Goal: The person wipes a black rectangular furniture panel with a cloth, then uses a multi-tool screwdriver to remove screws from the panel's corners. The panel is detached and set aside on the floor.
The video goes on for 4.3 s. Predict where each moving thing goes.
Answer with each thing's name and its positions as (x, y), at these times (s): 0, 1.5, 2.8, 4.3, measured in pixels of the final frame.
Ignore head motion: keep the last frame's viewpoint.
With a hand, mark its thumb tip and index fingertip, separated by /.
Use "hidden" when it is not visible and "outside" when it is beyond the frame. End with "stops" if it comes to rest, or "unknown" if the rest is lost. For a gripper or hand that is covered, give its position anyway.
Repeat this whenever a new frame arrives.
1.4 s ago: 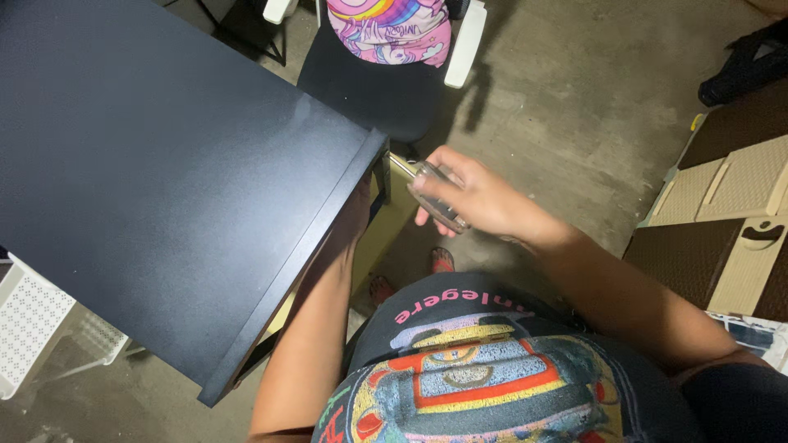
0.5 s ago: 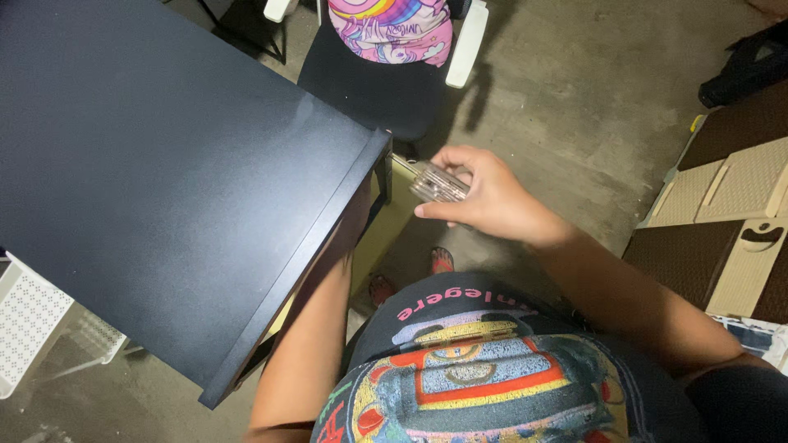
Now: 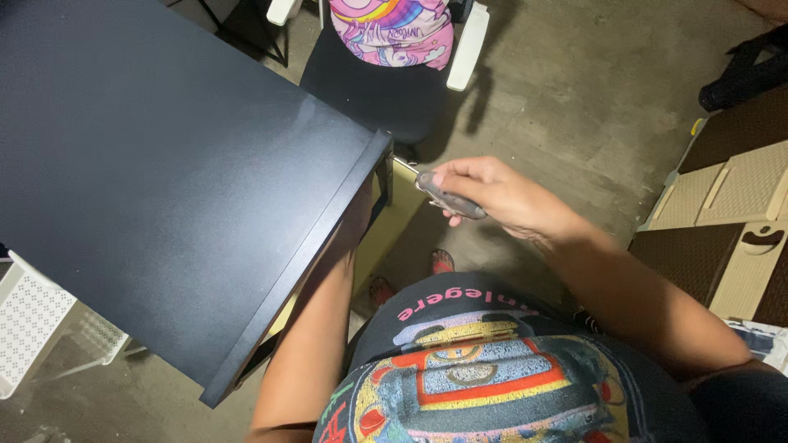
folding multi-tool screwdriver: (448, 196) (450, 194) (442, 180) (462, 198)
left hand: (362, 157)/(357, 171) (362, 153)/(354, 162) (362, 160)/(349, 164) (369, 176)/(364, 169)
right hand: (440, 182)/(426, 190) (448, 151)/(421, 179) (417, 204)/(426, 168) (441, 208)/(452, 182)

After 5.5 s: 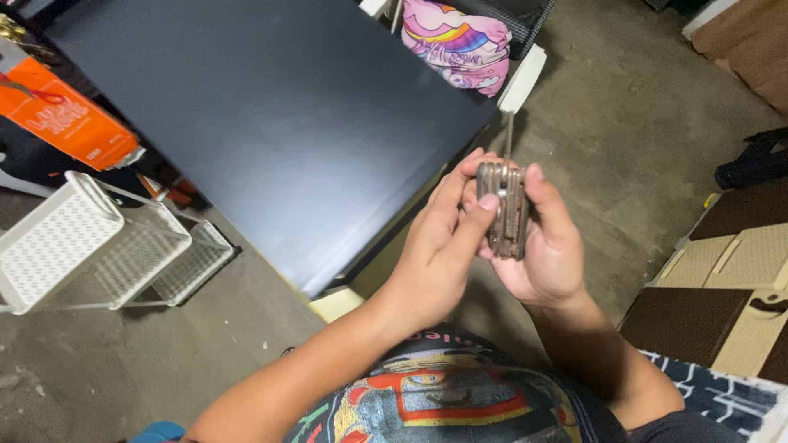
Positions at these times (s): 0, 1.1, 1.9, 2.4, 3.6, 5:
folding multi-tool screwdriver: (502, 209) (148, 188) (56, 52) (73, 36) outside outside
left hand: (488, 202)/(486, 157) (118, 142)/(163, 127) outside/(141, 4) outside outside outside
right hand: (542, 167)/(477, 169) (165, 154)/(134, 163) (61, 26)/(59, 28) (57, 23)/(71, 31) outside (128, 29)/(126, 20)

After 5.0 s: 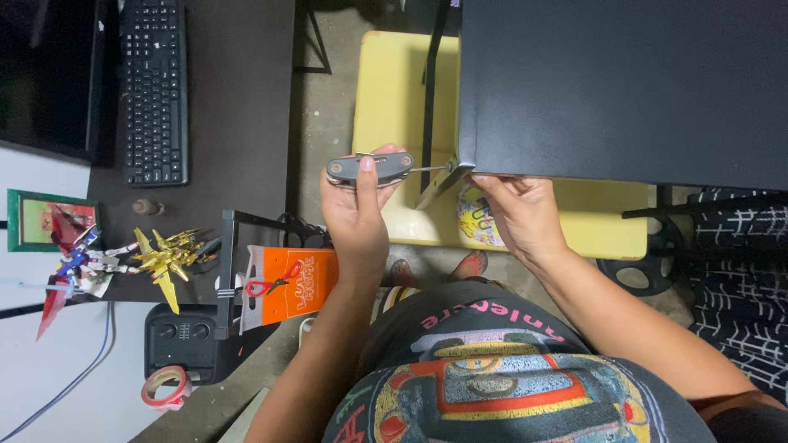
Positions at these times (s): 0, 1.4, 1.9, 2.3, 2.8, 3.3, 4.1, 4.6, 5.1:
folding multi-tool screwdriver: (369, 169) (370, 171) (364, 170) (361, 169) (359, 174) (320, 167) (439, 230) (432, 222) (422, 211)
black rectangular furniture panel: (634, 84) (634, 84) (634, 84) (629, 93) (630, 91) (630, 92) (621, 107) (600, 91) (605, 83)
left hand: (367, 163)/(366, 156) (374, 181)/(361, 150) (364, 174)/(354, 148) (357, 174)/(352, 148) (352, 175)/(351, 153) (299, 159)/(321, 154) (441, 196)/(457, 190) (432, 190)/(438, 189) (420, 258)/(415, 262)
right hand: (481, 178)/(478, 170) (478, 184)/(477, 171) (474, 190)/(468, 177) (483, 178)/(469, 177) (486, 174)/(467, 177) (488, 171)/(469, 177) (471, 183)/(448, 193) (466, 185)/(436, 177) (461, 173)/(428, 182)

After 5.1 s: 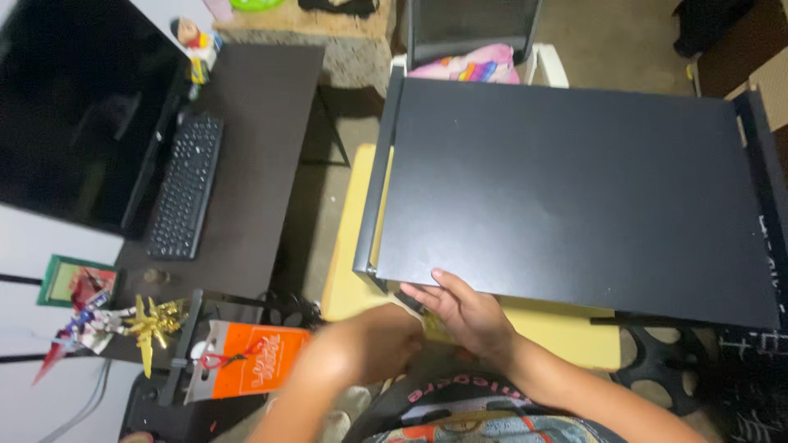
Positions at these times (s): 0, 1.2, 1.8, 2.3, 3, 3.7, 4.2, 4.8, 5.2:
folding multi-tool screwdriver: (411, 302) (411, 302) (411, 302) (411, 302) (411, 302) (422, 285) (432, 292) (529, 200) (413, 107)
black rectangular furniture panel: (569, 197) (564, 183) (570, 180) (570, 186) (618, 188) stops
black metal side frame: (379, 170) (378, 181) (385, 174) (393, 179) (403, 174) (402, 181) (408, 174) (450, 168) (450, 168)
left hand: (403, 345)/(400, 350) (394, 88)/(381, 109) (396, 110)/(403, 138) (401, 164)/(415, 169) (386, 191)/(400, 192) (365, 214)/(391, 211) (382, 217)/(403, 212) (439, 172)/(447, 157) (409, 97)/(416, 95)
right hand: (439, 270)/(411, 277) (457, 265)/(447, 282) (454, 265)/(427, 268) (448, 268)/(442, 277) (449, 287)/(453, 307) (420, 300)/(427, 269) (436, 311)/(425, 290) (530, 231)/(532, 187) (465, 127)/(447, 83)

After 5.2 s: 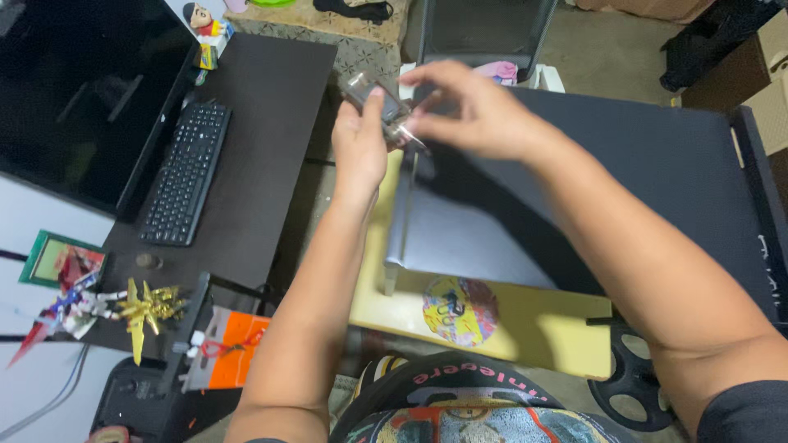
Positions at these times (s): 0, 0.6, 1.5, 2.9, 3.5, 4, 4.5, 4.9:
folding multi-tool screwdriver: (377, 105) (384, 76) (381, 107) (380, 95) (382, 101) (377, 97) (375, 91) (377, 85)
left hand: (376, 94)/(385, 94) (377, 69)/(377, 55) (382, 101)/(379, 95) (384, 85)/(376, 83) (385, 91)/(393, 96) (384, 103)/(386, 93) (384, 103)/(379, 77) (382, 94)/(376, 72)
right hand: (420, 130)/(409, 85) (451, 73)/(481, 109) (432, 74)/(454, 107) (433, 75)/(457, 109) (427, 70)/(438, 94) (428, 71)/(442, 102) (428, 71)/(441, 94) (428, 70)/(448, 105)

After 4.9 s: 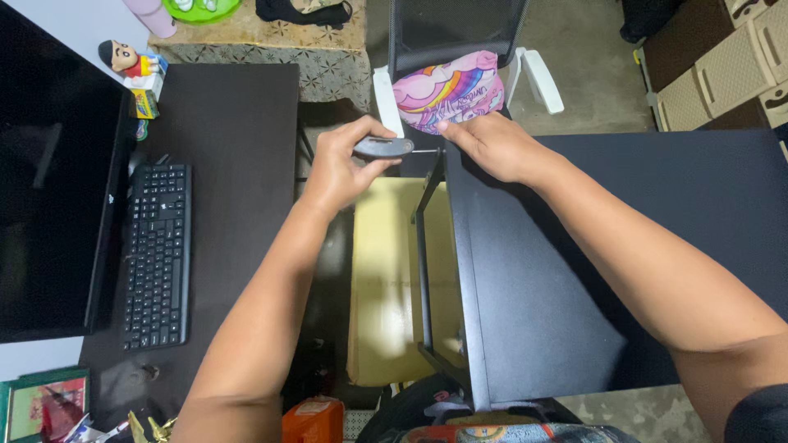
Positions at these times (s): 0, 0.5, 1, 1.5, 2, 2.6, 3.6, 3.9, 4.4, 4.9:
folding multi-tool screwdriver: (383, 148) (380, 152) (386, 145) (390, 151) (383, 146) (375, 144) (383, 160) (384, 158) (380, 165) (381, 154)
left hand: (396, 161)/(386, 138) (376, 103)/(393, 137) (410, 166)/(399, 139) (410, 172)/(396, 131) (404, 149)/(389, 153) (398, 151)/(388, 137) (380, 189)/(385, 141) (376, 180)/(391, 134) (394, 186)/(391, 141) (390, 184)/(397, 159)
right hand: (443, 124)/(464, 152) (443, 123)/(456, 145) (441, 123)/(455, 145) (442, 123)/(451, 142) (437, 126)/(470, 158) (436, 129)/(450, 146) (434, 130)/(450, 149) (433, 129)/(455, 152) (429, 130)/(461, 159) (432, 128)/(450, 152)

